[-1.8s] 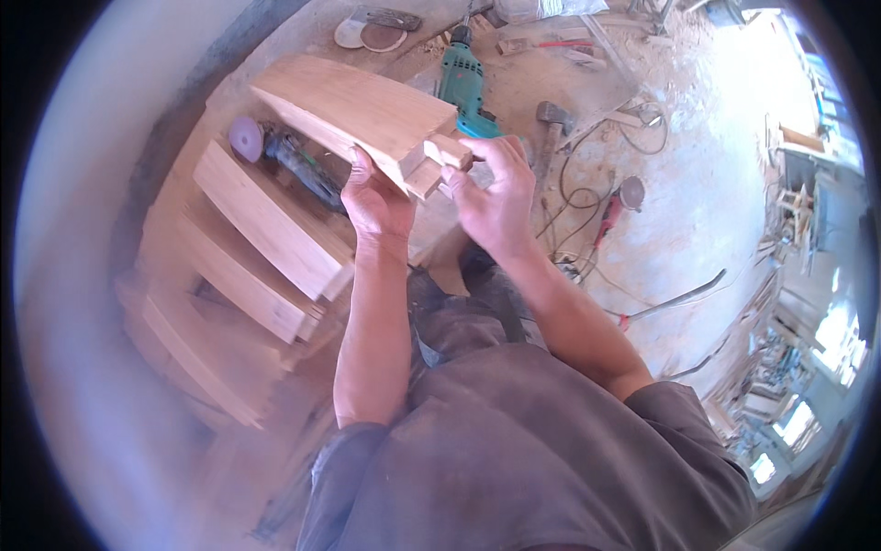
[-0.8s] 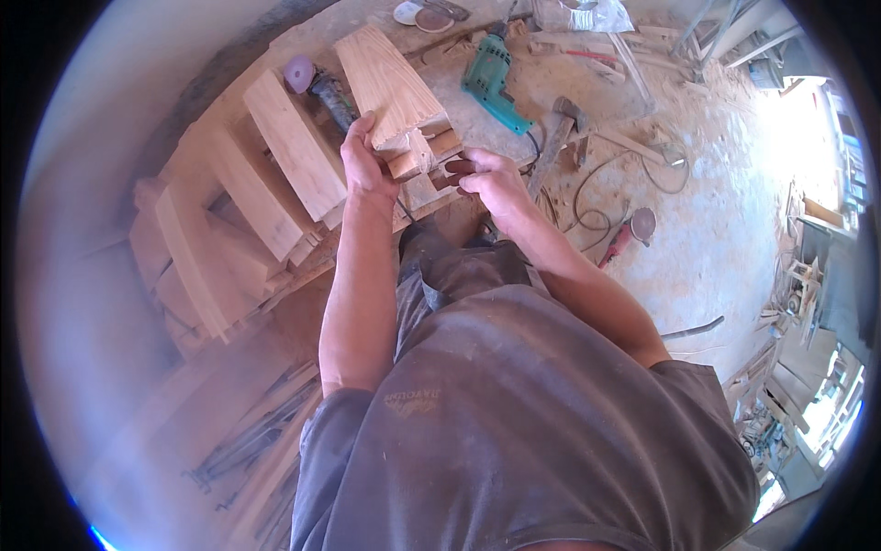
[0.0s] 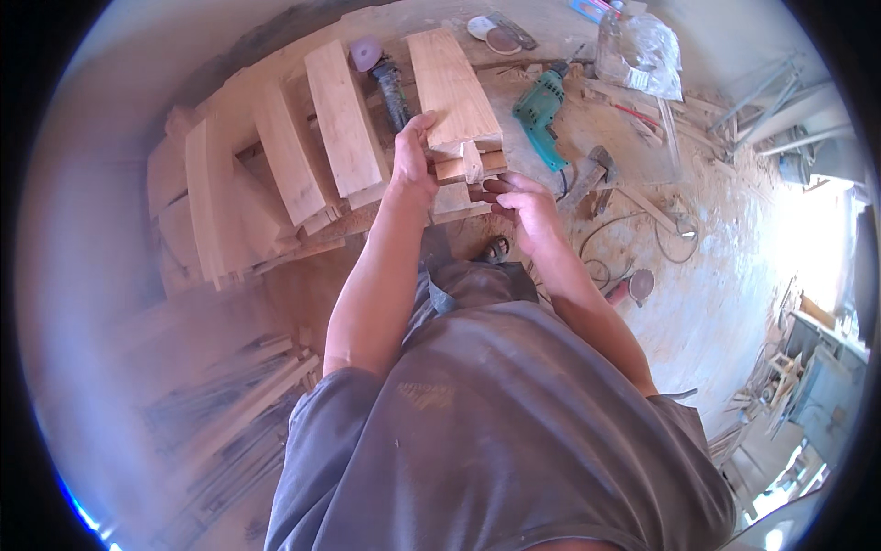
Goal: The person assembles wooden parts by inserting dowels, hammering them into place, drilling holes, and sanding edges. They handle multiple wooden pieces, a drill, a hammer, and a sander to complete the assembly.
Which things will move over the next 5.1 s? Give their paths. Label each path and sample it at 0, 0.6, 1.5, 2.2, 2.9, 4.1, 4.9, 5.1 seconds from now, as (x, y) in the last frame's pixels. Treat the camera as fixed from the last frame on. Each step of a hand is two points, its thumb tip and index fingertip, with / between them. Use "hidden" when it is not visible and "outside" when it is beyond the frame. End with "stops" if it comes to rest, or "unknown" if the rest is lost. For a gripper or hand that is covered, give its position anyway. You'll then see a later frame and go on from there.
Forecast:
curved wooden assembly with end pegs: (454, 102) (452, 102) (456, 106) (492, 138) (433, 1) outside outside outside
hatchet-style hammer with wooden handle: (585, 182) (585, 182) (585, 182) (585, 182) (580, 233) outside hidden outside
left hand: (428, 115)/(449, 118) (422, 113)/(445, 108) (415, 104)/(440, 102) (470, 174)/(446, 88) (430, 26)/outside (451, 10)/outside (479, 13)/outside (469, 15)/outside
right hand: (502, 197)/(490, 173) (498, 194)/(488, 175) (496, 186)/(487, 172) (553, 205)/(525, 178) (579, 236)/(574, 233) outside unknown

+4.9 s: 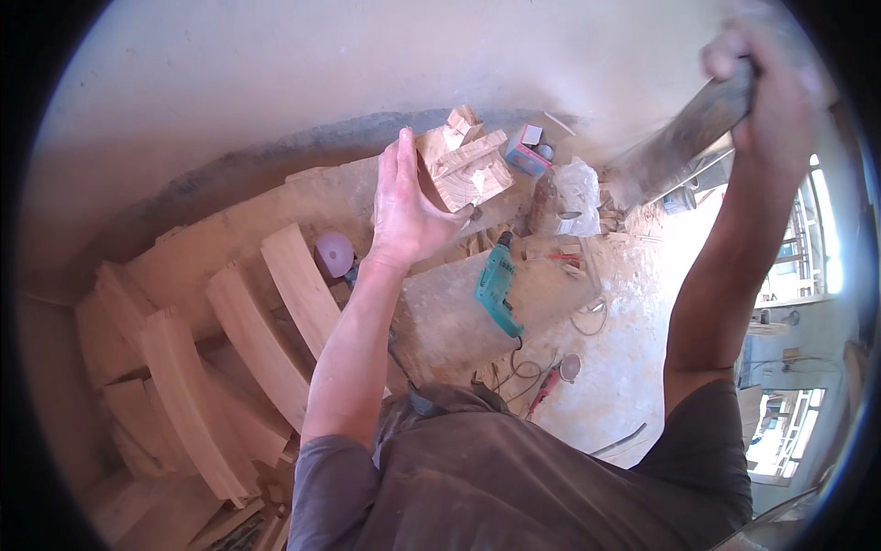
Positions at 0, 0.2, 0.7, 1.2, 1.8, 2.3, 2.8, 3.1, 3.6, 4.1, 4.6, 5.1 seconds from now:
curved wooden assembly with end pegs: (461, 168) (456, 171) (451, 169) (454, 169) (456, 170) (457, 171) (444, 187) (436, 211) (450, 232) (417, 166) (378, 155) (360, 139)
hatchet-style hammer with wooden handle: (716, 110) (510, 133) (584, 104) (591, 102) (551, 116) (544, 133) (562, 296) (546, 306) (534, 311) stops
right hand: (715, 34)/(709, 23) (524, 158)/(528, 139) (551, 123)/(560, 122) (561, 121)/(571, 109) (543, 153)/(549, 138) (545, 168)/(544, 143) (530, 290)/(531, 289) (528, 284)/(529, 289) (509, 329)/(509, 330) (511, 336)/(512, 338) (522, 332)/(522, 330) (514, 352)/(511, 348)

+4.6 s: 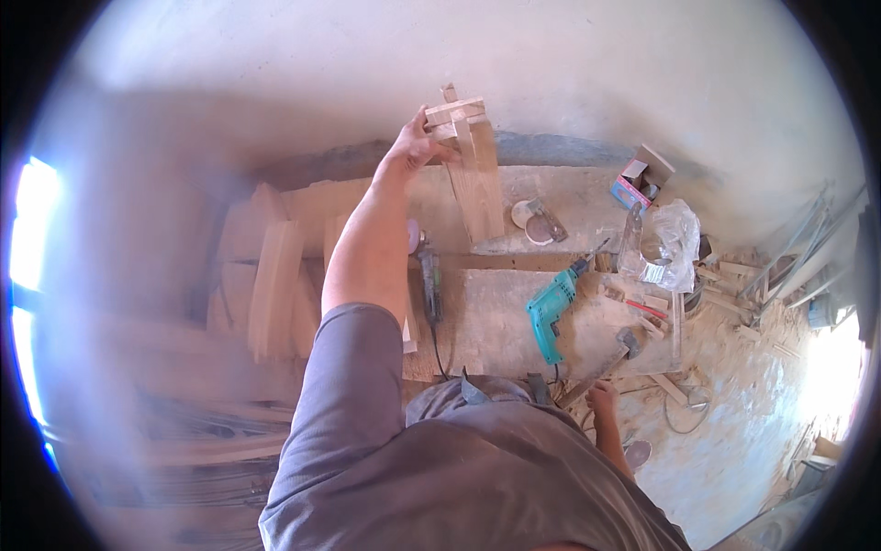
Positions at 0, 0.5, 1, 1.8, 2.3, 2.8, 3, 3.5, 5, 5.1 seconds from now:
curved wooden assembly with end pegs: (471, 168) (461, 151) (463, 147) (505, 281) (502, 316) (496, 314) (496, 313) (493, 309) (421, 265) (412, 261)
left hand: (455, 158)/(431, 108) (442, 126)/(439, 98) (447, 128)/(441, 99) (509, 340)/(484, 307) (499, 372)/(480, 356) (457, 374)/(456, 346) (456, 347)/(442, 331) (483, 279)/(495, 284) (406, 235)/(420, 228) (398, 240)/(410, 231)
right hand: (590, 390)/(589, 388) (572, 405)/(573, 401) (546, 355)/(549, 347) (573, 317)/(540, 321) (536, 359)/(524, 351) (528, 371)/(529, 363) (525, 375)/(529, 368) (520, 366)/(516, 361) (467, 356)/(487, 324) (466, 358)/(479, 326)

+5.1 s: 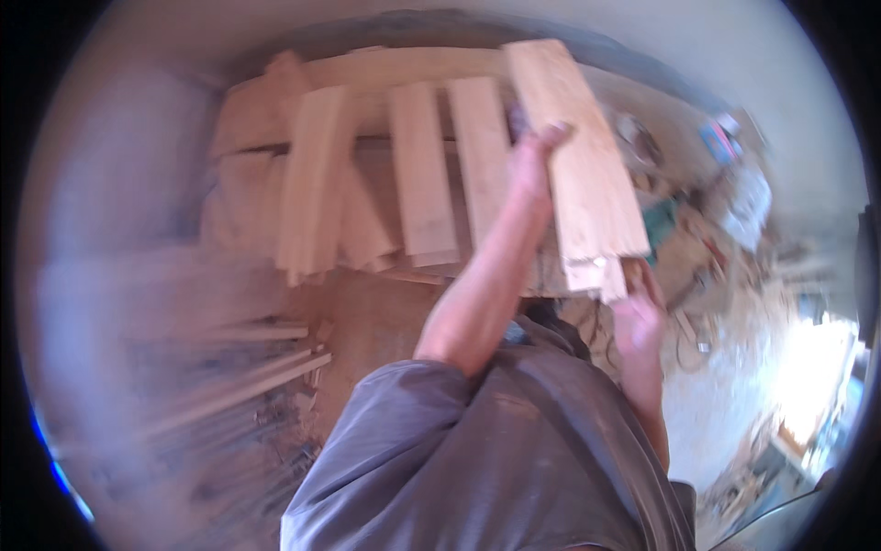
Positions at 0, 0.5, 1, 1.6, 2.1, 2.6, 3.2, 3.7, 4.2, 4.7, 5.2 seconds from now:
curved wooden assembly with end pegs: (575, 163) (448, 146) (277, 235) (257, 194) (272, 191) (265, 203) stops
curved wooden assembly with mortise hole: (314, 182) (314, 182) (314, 182) (314, 182) (314, 182) (327, 170) (395, 196) (493, 240) (580, 304) (661, 238) (646, 155)
left hand: (564, 132)/(559, 122) (419, 130)/(427, 123) (244, 228)/(252, 209) (267, 191)/(236, 187) (290, 204)/(260, 192) (360, 182)/(319, 150) (379, 160)/(390, 152) (439, 137)/(464, 127) (513, 174)/(558, 162) (581, 158)/(620, 159) (618, 164)/(641, 170)
right hand: (632, 294)/(632, 253) (622, 279)/(611, 267) (586, 272)/(580, 260) (567, 318)/(565, 313) (535, 342)/(540, 327) (533, 334)/(540, 319) (482, 304)/(484, 286) (514, 338)/(534, 268) (543, 356)/(620, 311) (609, 301)/(695, 264) (630, 210)/(683, 167)

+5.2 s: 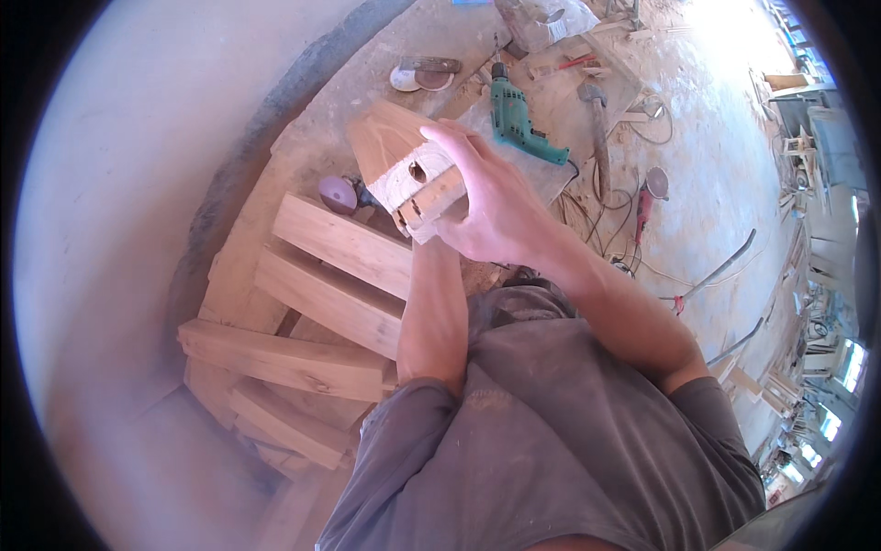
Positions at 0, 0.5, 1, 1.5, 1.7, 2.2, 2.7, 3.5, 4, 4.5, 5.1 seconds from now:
curved wooden assembly with mortise hole: (405, 165) (392, 158) (397, 161) (453, 199) (459, 195) (458, 205) (475, 214) (476, 201) (466, 192) stops
teal electric drill: (512, 116) (512, 116) (512, 116) (512, 116) (512, 116) (512, 116) (549, 149) (605, 210) (601, 275) (578, 281) (567, 282)
left hand: (416, 160)/(438, 132) (393, 165)/(421, 139) (369, 192)/(393, 158) (470, 201)/(465, 195) (481, 200)/(443, 197) (486, 188)/(438, 185) (490, 179)/(436, 180) (495, 178)/(467, 163) (489, 166)/(457, 151) (477, 160)/(450, 141) (481, 161)/(450, 144)
right hand: (448, 215)/(438, 128) (439, 194)/(433, 98) (442, 198)/(445, 99) (540, 254)/(540, 203) (546, 254)/(544, 212) (558, 175)/(555, 148) (540, 149)/(535, 121) (591, 225)/(607, 203) (585, 308)/(588, 296) (573, 317)/(576, 310) (562, 316)/(559, 293)

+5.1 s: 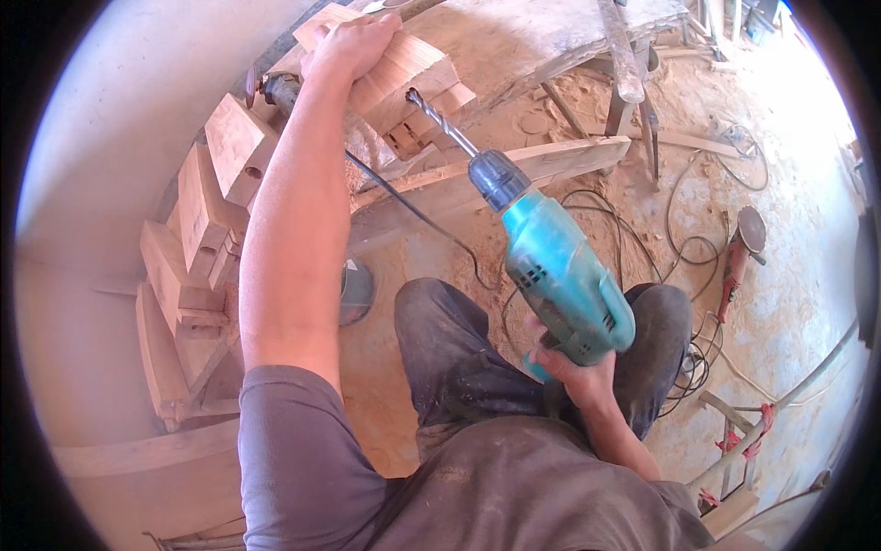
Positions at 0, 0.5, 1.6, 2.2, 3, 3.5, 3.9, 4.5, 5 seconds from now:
right hand: (539, 359)/(550, 312) (550, 354)/(558, 333) (563, 365)/(568, 341) (562, 364)/(567, 342) (547, 340)/(552, 319) (556, 378)/(572, 334) (567, 351)/(572, 344) (552, 346)/(558, 332) (553, 348)/(557, 335)

